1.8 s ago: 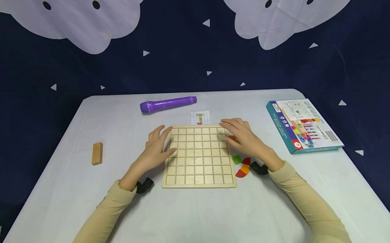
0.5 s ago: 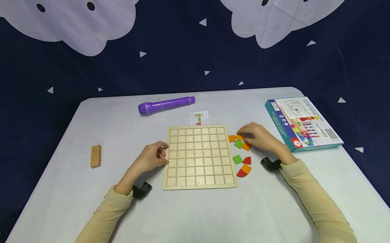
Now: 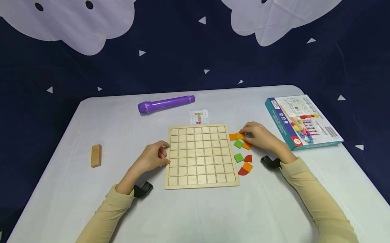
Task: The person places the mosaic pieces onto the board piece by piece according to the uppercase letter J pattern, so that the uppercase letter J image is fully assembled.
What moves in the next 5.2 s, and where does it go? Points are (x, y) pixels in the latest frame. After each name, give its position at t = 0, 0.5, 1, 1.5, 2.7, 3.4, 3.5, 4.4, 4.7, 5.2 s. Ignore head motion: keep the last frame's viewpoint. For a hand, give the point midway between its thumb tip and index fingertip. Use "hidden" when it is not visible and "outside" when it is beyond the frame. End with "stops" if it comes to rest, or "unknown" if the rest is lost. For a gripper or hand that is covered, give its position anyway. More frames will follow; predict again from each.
orange square tile: (239, 136) (240, 134) (230, 133) (214, 137) (194, 137) (191, 137) stops
right hand: (242, 136) (242, 134) (232, 134) (217, 137) (197, 138) (193, 138) (192, 138) (206, 131) (216, 129) (230, 133)

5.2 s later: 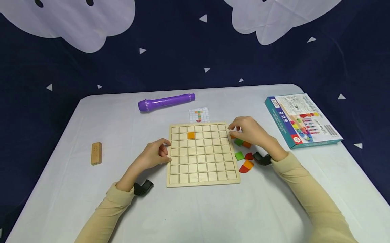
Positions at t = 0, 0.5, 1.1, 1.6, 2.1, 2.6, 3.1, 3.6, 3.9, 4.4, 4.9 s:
green square tile: (238, 142) (238, 142) (238, 142) (238, 142) (237, 142) (231, 138) (218, 136) (208, 136) (203, 136) (200, 137) (199, 136)
right hand: (230, 132) (239, 137) (241, 143) (239, 144) (238, 144) (232, 140) (219, 138) (208, 137) (204, 138) (200, 138) (199, 138)

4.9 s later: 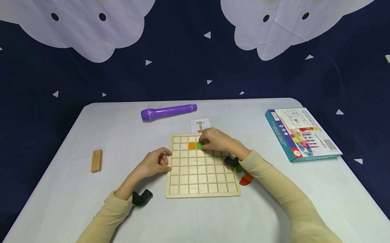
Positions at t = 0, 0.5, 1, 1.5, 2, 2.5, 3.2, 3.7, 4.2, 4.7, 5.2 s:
orange square tile: (234, 146) (234, 146) (234, 146) (234, 146) (234, 146) (233, 146) (228, 143) (218, 142) (211, 144) (207, 145) (207, 145)
right hand: (201, 146) (210, 140) (223, 139) (232, 143) (234, 146) (234, 148) (228, 144) (218, 143) (211, 145) (208, 146) (207, 147)

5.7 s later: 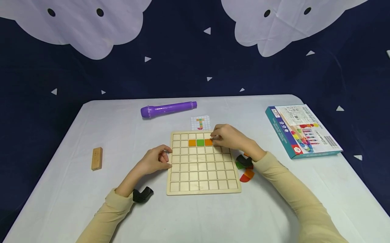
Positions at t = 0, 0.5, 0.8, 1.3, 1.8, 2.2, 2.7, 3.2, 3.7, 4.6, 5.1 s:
orange square tile: (248, 154) (248, 154) (248, 154) (248, 154) (248, 154) (248, 153) (248, 154) (243, 151) (229, 148) (211, 148) (206, 149)
right hand: (212, 140) (224, 140) (231, 141) (242, 144) (249, 148) (250, 151) (250, 155) (245, 153) (231, 150) (214, 150) (208, 151)

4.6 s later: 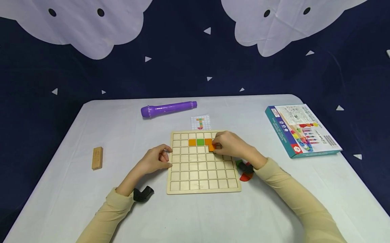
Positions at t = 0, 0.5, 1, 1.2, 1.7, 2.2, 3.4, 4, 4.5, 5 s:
orange square tile: (211, 148) (206, 148) (202, 149) stops
right hand: (214, 150) (208, 150) (204, 151) (203, 151) (202, 152) (211, 149) (238, 157) (241, 165) (241, 165) (238, 160)

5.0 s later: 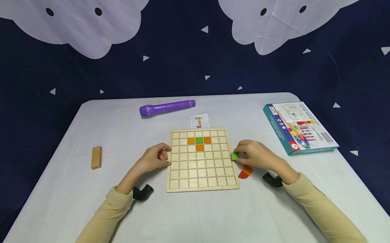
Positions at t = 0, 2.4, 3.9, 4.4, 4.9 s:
green square tile: (235, 157) (199, 155) stops
right hand: (236, 158) (201, 157) (239, 162) (246, 169) (248, 173)

